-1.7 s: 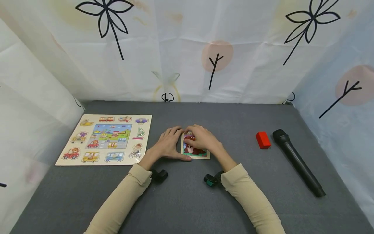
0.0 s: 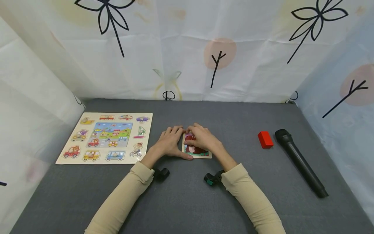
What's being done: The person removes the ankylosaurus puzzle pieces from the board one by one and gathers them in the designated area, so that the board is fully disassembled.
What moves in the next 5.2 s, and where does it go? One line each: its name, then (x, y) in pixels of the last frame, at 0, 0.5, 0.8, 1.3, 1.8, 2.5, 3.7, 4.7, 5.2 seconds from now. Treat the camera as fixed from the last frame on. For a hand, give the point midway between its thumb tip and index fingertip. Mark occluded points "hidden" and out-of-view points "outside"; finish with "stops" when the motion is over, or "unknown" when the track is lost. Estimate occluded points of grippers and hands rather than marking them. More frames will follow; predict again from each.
purple and red-brown corner puzzle piece: (189, 137) (189, 137) (189, 137) (190, 136) (190, 135) (190, 135) (215, 131) stops
right hand: (184, 138) (184, 138) (184, 138) (185, 137) (187, 136) (187, 135) (214, 131) stops

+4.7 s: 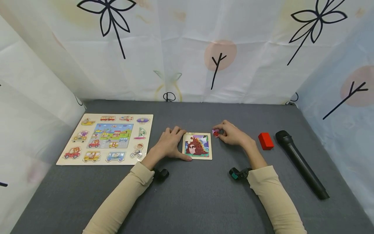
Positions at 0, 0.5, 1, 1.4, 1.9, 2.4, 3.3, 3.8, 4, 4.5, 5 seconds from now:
right hand: (216, 132) (213, 131) (199, 132) (191, 136) (190, 140) stops

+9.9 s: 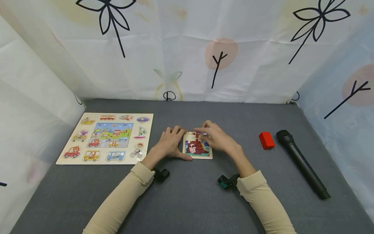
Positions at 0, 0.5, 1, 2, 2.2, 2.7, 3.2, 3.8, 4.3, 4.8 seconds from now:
purple and brown edge puzzle piece: (200, 135) (215, 127) (226, 128) (228, 131) stops
right hand: (197, 135) (212, 127) (224, 128) (226, 132) (226, 132) (224, 128) (212, 126) (199, 138) (201, 143) (201, 143)

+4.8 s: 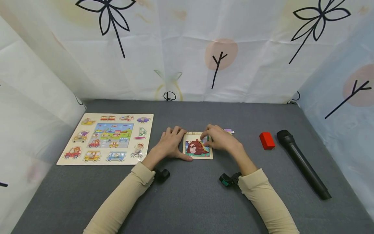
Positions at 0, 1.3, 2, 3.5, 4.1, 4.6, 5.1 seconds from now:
lilac, white and green corner puzzle piece: (206, 138) (205, 137) (205, 138) (207, 137) (228, 131) (239, 132) (240, 133)
right hand: (202, 143) (200, 139) (200, 140) (204, 137) (227, 130) (238, 130) (239, 131)

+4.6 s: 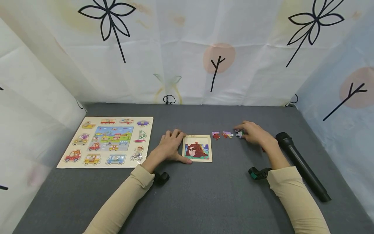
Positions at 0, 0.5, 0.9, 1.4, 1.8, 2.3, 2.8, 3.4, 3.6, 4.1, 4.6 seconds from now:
right hand: (237, 132) (238, 134) (238, 135) (232, 130) (213, 129) (190, 140) (185, 148) (186, 153) (185, 152) (185, 150) (184, 149)

